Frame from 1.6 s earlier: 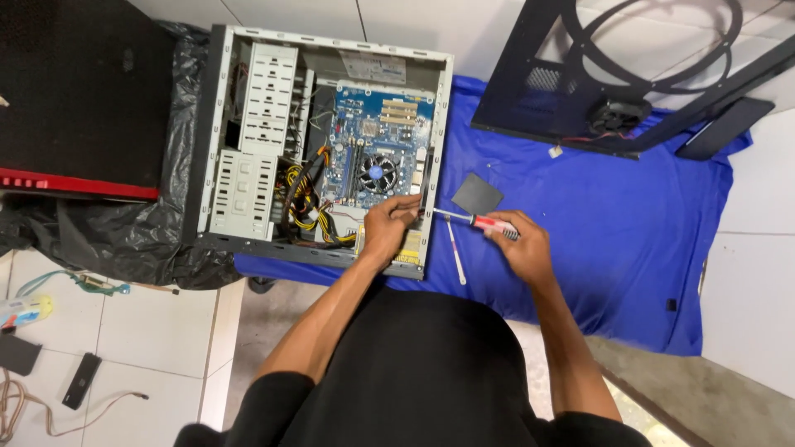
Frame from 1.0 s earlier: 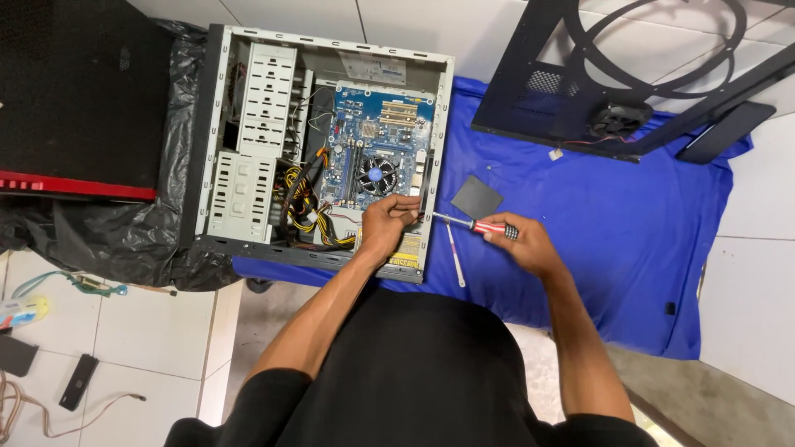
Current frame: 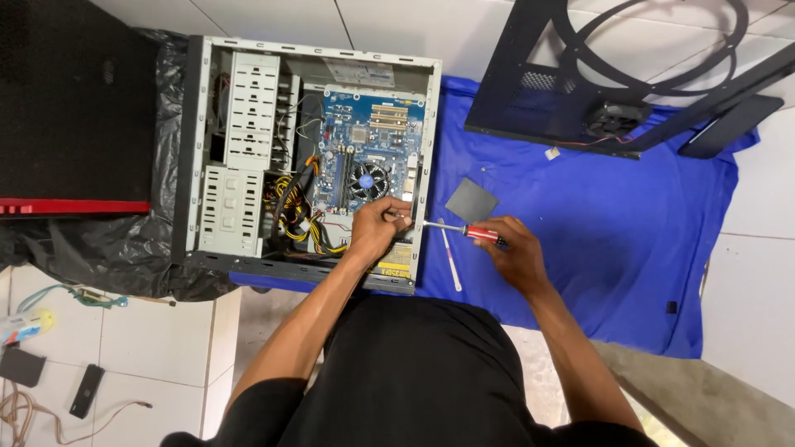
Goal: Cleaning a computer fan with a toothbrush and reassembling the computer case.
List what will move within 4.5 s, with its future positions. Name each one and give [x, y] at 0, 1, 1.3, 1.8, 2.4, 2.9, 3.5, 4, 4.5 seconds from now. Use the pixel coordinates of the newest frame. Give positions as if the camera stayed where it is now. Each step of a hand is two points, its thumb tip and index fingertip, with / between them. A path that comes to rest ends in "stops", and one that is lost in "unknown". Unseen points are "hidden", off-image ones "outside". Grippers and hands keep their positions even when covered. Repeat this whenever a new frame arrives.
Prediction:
red and white handled screwdriver: [468, 231] [466, 231] [470, 229] [468, 230] [465, 234] [465, 232] [464, 234] [491, 229] [518, 257]
right hand: [474, 242]/[473, 227] [475, 250]/[479, 228] [479, 232]/[479, 226] [477, 241]/[476, 229] [469, 251]/[473, 222] [472, 243]/[471, 230] [473, 241]/[470, 234] [493, 243]/[499, 228] [520, 268]/[527, 258]

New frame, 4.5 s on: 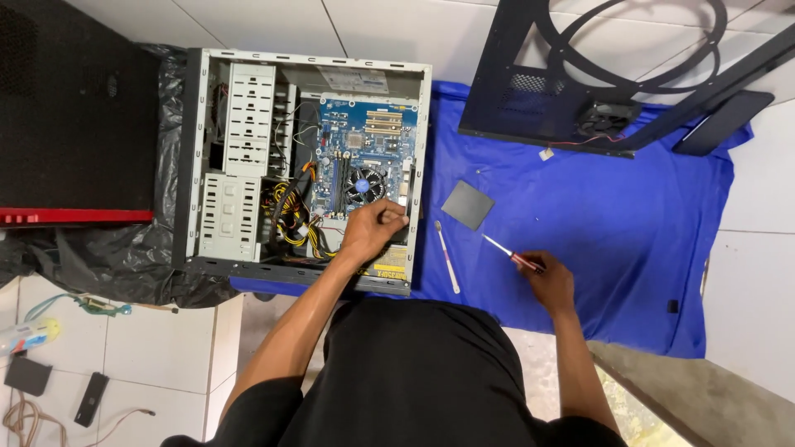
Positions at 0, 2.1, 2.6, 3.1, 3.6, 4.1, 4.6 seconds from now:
black case side panel with cutouts: [616, 75] hidden [638, 101] [505, 241] [278, 213] [229, 169] [337, 190]
left hand: [404, 225]/[403, 217] [256, 234]/[257, 218] [219, 220]/[224, 204] [199, 173]/[282, 155] [67, 216]/[84, 170] outside [46, 273]/[75, 241]

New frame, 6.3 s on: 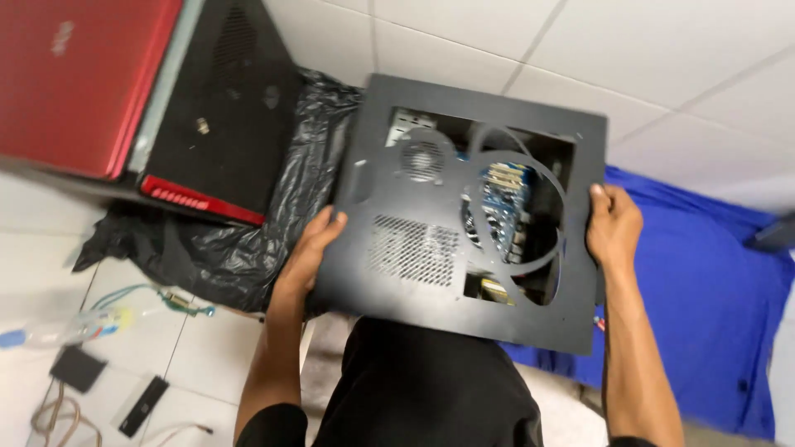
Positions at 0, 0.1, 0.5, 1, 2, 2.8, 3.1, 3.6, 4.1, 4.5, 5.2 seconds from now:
black case side panel with cutouts: [466, 211] [476, 208] [509, 195] [540, 246] [465, 202] [466, 209] [457, 212] [466, 216] [503, 240] [483, 221] [470, 215]
left hand: [356, 219]/[353, 211] [350, 225]/[356, 210] [384, 293]/[386, 264] [309, 234]/[339, 219] [366, 216]/[356, 200] [381, 226]/[377, 210] [417, 231]/[416, 212] [471, 214]/[451, 206] [505, 241]/[485, 243] [485, 239]/[475, 240] [468, 228]/[461, 231]
right hand: [595, 192]/[596, 195] [610, 193]/[612, 177] [692, 360]/[627, 286] [700, 298]/[670, 280] [561, 201]/[576, 201] [568, 235]/[577, 233] [512, 333]/[502, 333] [460, 324]/[455, 329] [607, 303]/[613, 291] [593, 236]/[597, 225] [574, 226]/[580, 211]

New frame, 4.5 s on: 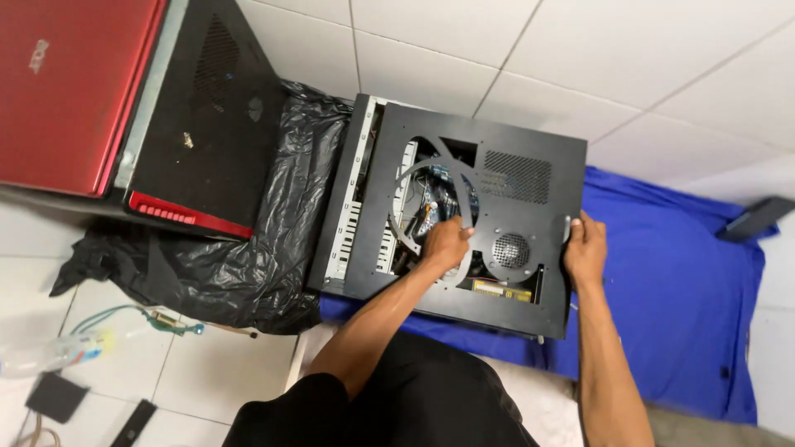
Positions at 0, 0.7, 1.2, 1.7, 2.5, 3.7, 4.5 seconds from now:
black case side panel with cutouts: [470, 217] [456, 212] [456, 212] [465, 201] [461, 210] [452, 206] [458, 213]
left hand: [473, 234]/[462, 237] [456, 225]/[449, 228] [401, 198]/[388, 195] [357, 218]/[338, 210] [349, 242]/[332, 216] [391, 303]/[389, 267] [391, 305]/[389, 270]
right hand: [576, 225]/[579, 214] [558, 217]/[562, 202] [553, 221]/[567, 204] [555, 223]/[568, 212] [558, 249]/[566, 232] [541, 244]/[560, 229] [541, 250]/[563, 233]

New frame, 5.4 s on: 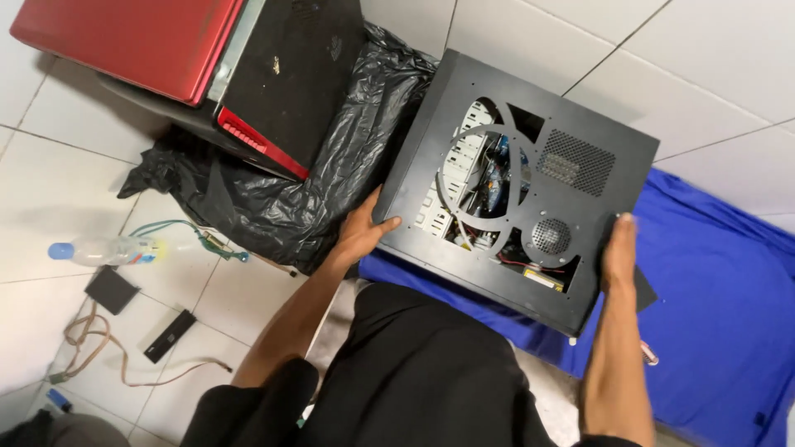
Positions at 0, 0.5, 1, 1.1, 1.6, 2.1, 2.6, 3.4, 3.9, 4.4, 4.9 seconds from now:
red and white handled screwdriver: [647, 353] [647, 353] [647, 353] [662, 333] [695, 333] [691, 300] [722, 279] [748, 261] outside outside outside
black case side panel with cutouts: [519, 191] [506, 194] [541, 188] [541, 190] [529, 194] [556, 198] [562, 204] [565, 199] stops
small metal screw: hidden hidden [634, 235] [634, 235] [634, 235] [634, 235] [634, 235] [653, 272] [669, 304] [645, 267] [641, 262]
left hand: [399, 222]/[383, 188] [395, 226]/[375, 199] [599, 295]/[581, 245] [604, 297]/[595, 253] [582, 290]/[579, 252] [593, 308]/[582, 277] [597, 322]/[588, 282] [685, 301]/[686, 288] [734, 309]/[736, 302] [713, 279]/[699, 269] [705, 266]/[694, 256]
right hand: [649, 218]/[638, 215] [626, 243]/[619, 235] [590, 323]/[592, 314] [615, 327]/[618, 318] [662, 334]/[671, 325] [658, 304]/[664, 296] [672, 277]/[678, 270] [658, 272]/[657, 275] [719, 312]/[704, 300] outside [786, 309]/[785, 287]

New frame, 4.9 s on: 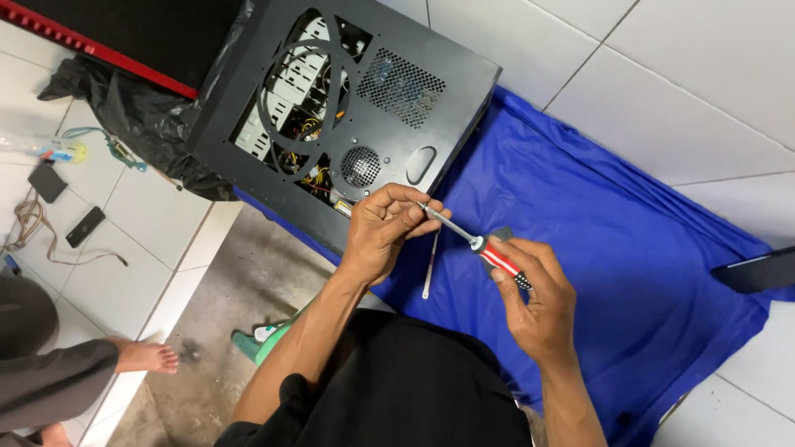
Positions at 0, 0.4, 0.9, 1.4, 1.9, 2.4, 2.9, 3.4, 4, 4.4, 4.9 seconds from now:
red and white handled screwdriver: [482, 246] [486, 240] [484, 238] [486, 241] [503, 212] [532, 183] [590, 233] [555, 227] [508, 224] [503, 228] [504, 231]
small metal screw: [419, 204] [422, 199] [418, 200] [423, 199] [454, 178] hidden hidden hidden [457, 176] stops
left hand: [420, 204]/[425, 195] [421, 198]/[425, 189] [417, 198]/[423, 190] [421, 202]/[428, 191] [442, 188]/[446, 162] [462, 167]/[460, 149] [513, 174]/[512, 162] [503, 183]/[506, 173] [442, 179]/[446, 171] [438, 183]/[444, 174] [437, 183]/[443, 177]
right hand: [491, 266]/[489, 239] [499, 258]/[496, 236] [499, 256]/[491, 237] [498, 264]/[500, 241] [511, 231]/[511, 208] [534, 203]/[536, 181] [590, 252]/[601, 234] [555, 247]/[562, 226] [517, 245]/[519, 224] [516, 246]/[513, 226] [520, 248]/[514, 228]

